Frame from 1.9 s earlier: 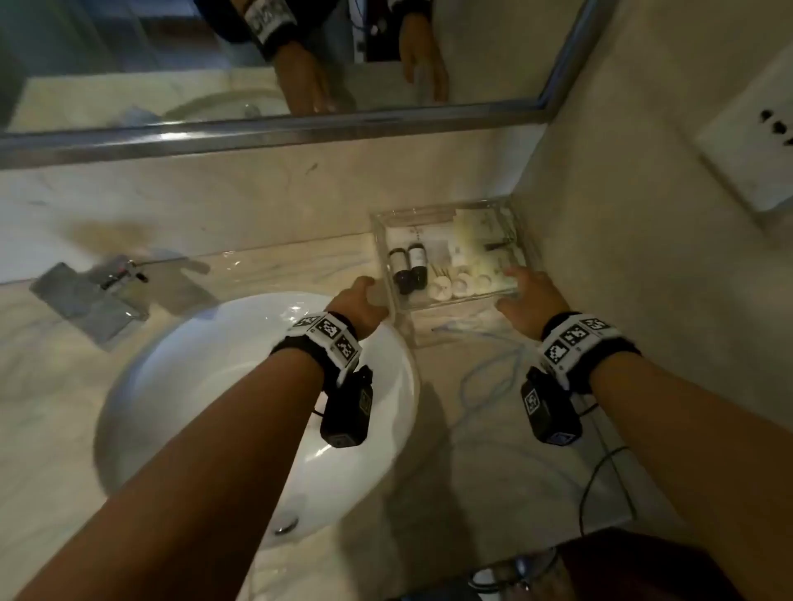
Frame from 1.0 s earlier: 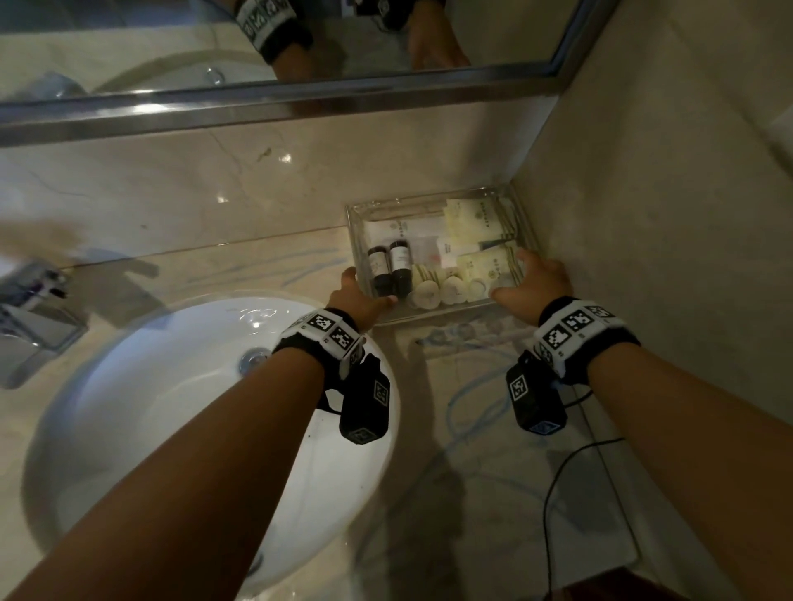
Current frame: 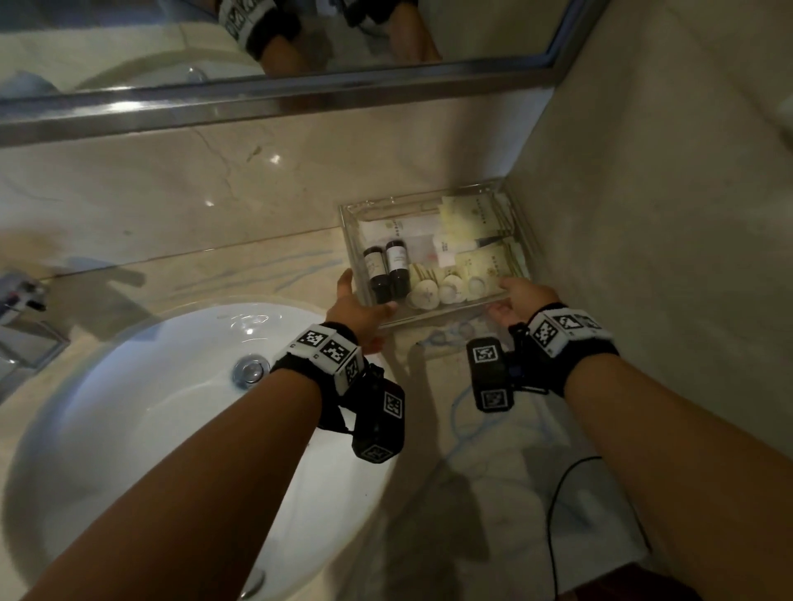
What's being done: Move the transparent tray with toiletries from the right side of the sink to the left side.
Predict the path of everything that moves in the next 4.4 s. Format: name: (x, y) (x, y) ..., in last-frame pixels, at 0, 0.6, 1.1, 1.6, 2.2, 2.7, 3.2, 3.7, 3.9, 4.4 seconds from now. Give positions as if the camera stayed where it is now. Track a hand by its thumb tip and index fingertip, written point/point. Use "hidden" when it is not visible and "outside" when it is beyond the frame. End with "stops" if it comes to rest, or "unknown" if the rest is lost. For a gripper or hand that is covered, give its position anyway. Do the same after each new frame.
transparent tray with toiletries: (437, 254) (436, 252) (432, 255) (439, 255) (414, 263) (358, 300) (166, 517) outside outside outside
left hand: (395, 306)/(352, 272) (390, 304)/(352, 269) (379, 292)/(342, 271) (385, 280)/(367, 293) (351, 302)/(343, 303) (264, 362)/(259, 340) outside outside outside outside
right hand: (491, 281)/(492, 289) (493, 285)/(489, 294) (488, 291)/(476, 288) (496, 278)/(488, 286) (503, 282)/(488, 296) (464, 314)/(474, 324) (334, 471)/(325, 446) outside outside outside

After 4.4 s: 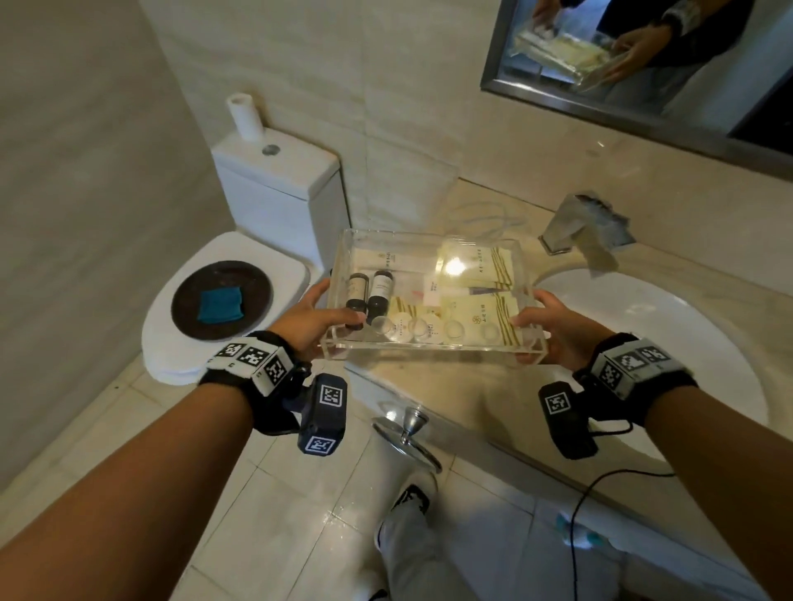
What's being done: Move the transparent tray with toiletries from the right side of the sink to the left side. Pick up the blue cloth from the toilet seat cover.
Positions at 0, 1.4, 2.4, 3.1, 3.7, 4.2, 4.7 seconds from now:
transparent tray with toiletries: (432, 295) (479, 225) (485, 224) (486, 217) (488, 211) stops
left hand: (361, 322)/(346, 282) (426, 218)/(425, 195) (435, 211)/(434, 191) (421, 200)/(425, 193) (432, 206)/(436, 202) (347, 202)/(350, 200) (137, 243)/(145, 243)
right hand: (507, 323)/(509, 294) (523, 228)/(526, 231) (526, 232)/(537, 235) (526, 239)/(531, 247) (524, 233)/(525, 226) (413, 209)/(411, 209) (227, 233)/(227, 232)

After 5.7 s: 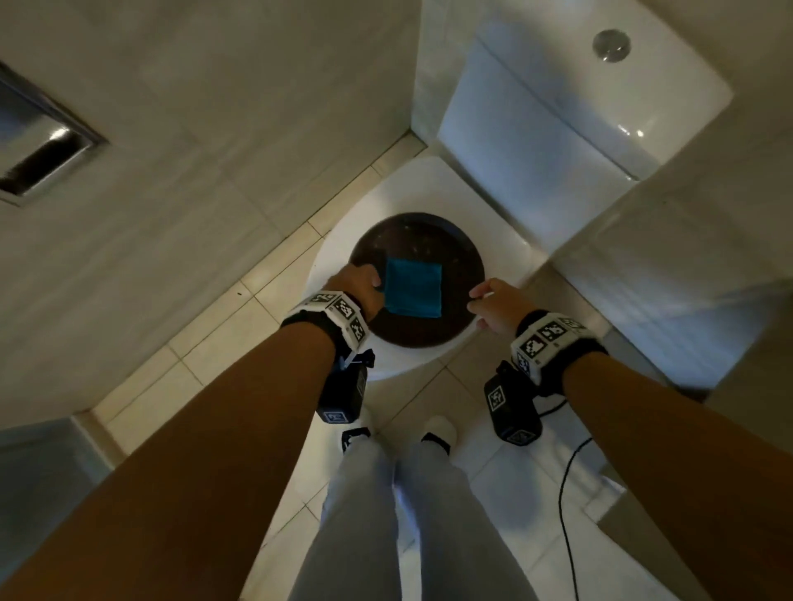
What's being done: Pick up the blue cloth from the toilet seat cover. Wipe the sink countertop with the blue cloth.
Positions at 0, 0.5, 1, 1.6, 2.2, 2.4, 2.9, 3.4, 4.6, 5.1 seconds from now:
blue cloth: (413, 288) (415, 288) (417, 287) (555, 284) outside outside outside outside outside outside
left hand: (378, 291)/(376, 278) (390, 280)/(393, 252) (402, 291)/(402, 271) (527, 285)/(531, 253) outside outside outside outside outside outside
right hand: (464, 303)/(468, 296) (435, 281)/(437, 261) (430, 279)/(431, 276) (620, 281)/(585, 253) outside outside unknown

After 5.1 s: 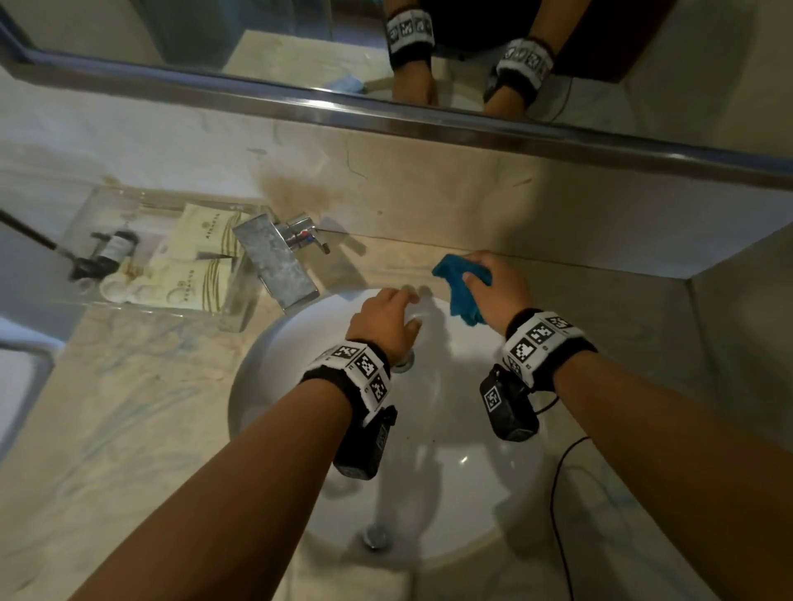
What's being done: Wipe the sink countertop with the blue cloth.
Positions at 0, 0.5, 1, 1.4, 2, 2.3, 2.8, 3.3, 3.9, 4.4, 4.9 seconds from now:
blue cloth: (461, 285) (428, 265) (372, 248) (334, 262) (449, 264) (414, 258) (413, 251) (424, 252) (430, 261) (461, 259) (456, 254)
left hand: (418, 315)/(415, 294) (381, 318)/(378, 271) (353, 322)/(349, 274) (342, 323)/(336, 280) (385, 291)/(377, 258) (381, 284)/(381, 250) (391, 279)/(387, 246) (391, 280)/(387, 245) (390, 279)/(387, 246) (414, 281)/(410, 247) (415, 281)/(411, 245)
right hand: (469, 269)/(460, 258) (437, 283)/(431, 269) (379, 259)/(379, 254) (350, 287)/(332, 255) (458, 298)/(446, 262) (420, 285)/(409, 252) (422, 270)/(412, 249) (434, 278)/(417, 250) (443, 287)/(423, 259) (461, 277)/(452, 256) (462, 275)/(449, 252)

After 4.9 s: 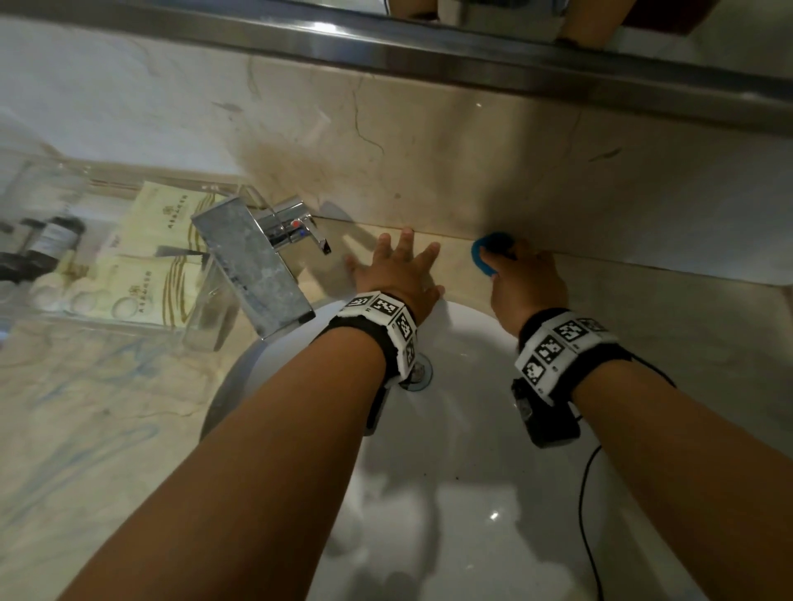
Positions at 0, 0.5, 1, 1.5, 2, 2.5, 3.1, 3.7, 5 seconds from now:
blue cloth: (492, 252) (520, 257) (556, 261) (558, 261) (589, 262) (541, 270) (556, 272) (554, 289) (570, 284)
left hand: (441, 286)/(435, 238) (440, 285)/(434, 238) (438, 286)/(435, 238) (440, 287)/(436, 239) (440, 289)/(437, 239) (443, 287)/(439, 239) (442, 286)/(436, 238) (500, 297)/(501, 245) (522, 314)/(514, 256)
right hand: (500, 279)/(483, 248) (537, 283)/(513, 255) (567, 281)/(553, 255) (572, 274)/(552, 254) (612, 276)/(585, 252) (564, 285)/(536, 269) (559, 288)/(545, 264) (561, 300)/(553, 283) (579, 304)/(570, 274)

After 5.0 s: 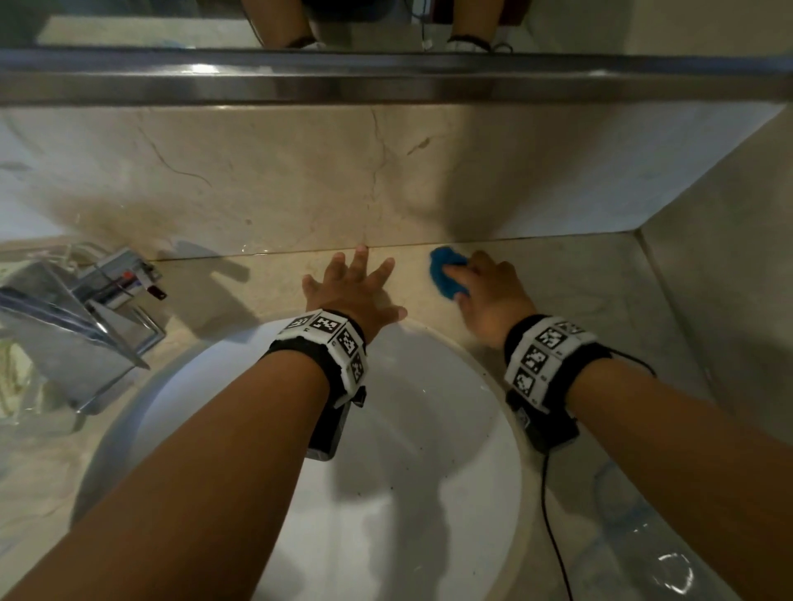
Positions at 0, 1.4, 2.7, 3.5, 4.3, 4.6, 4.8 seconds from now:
blue cloth: (447, 270) (459, 280) (485, 272) (498, 250) (537, 265) (517, 263) (484, 297)
left hand: (406, 309)/(390, 255) (406, 312)/(391, 255) (406, 314)/(391, 256) (407, 311)/(391, 255) (468, 333)/(445, 266) (470, 340)/(445, 266) (474, 340)/(445, 264)
right hand: (459, 287)/(447, 260) (481, 285)/(455, 270) (504, 282)/(482, 261) (506, 257)/(500, 245) (554, 275)/(537, 250) (531, 278)/(514, 253) (508, 300)/(480, 284)

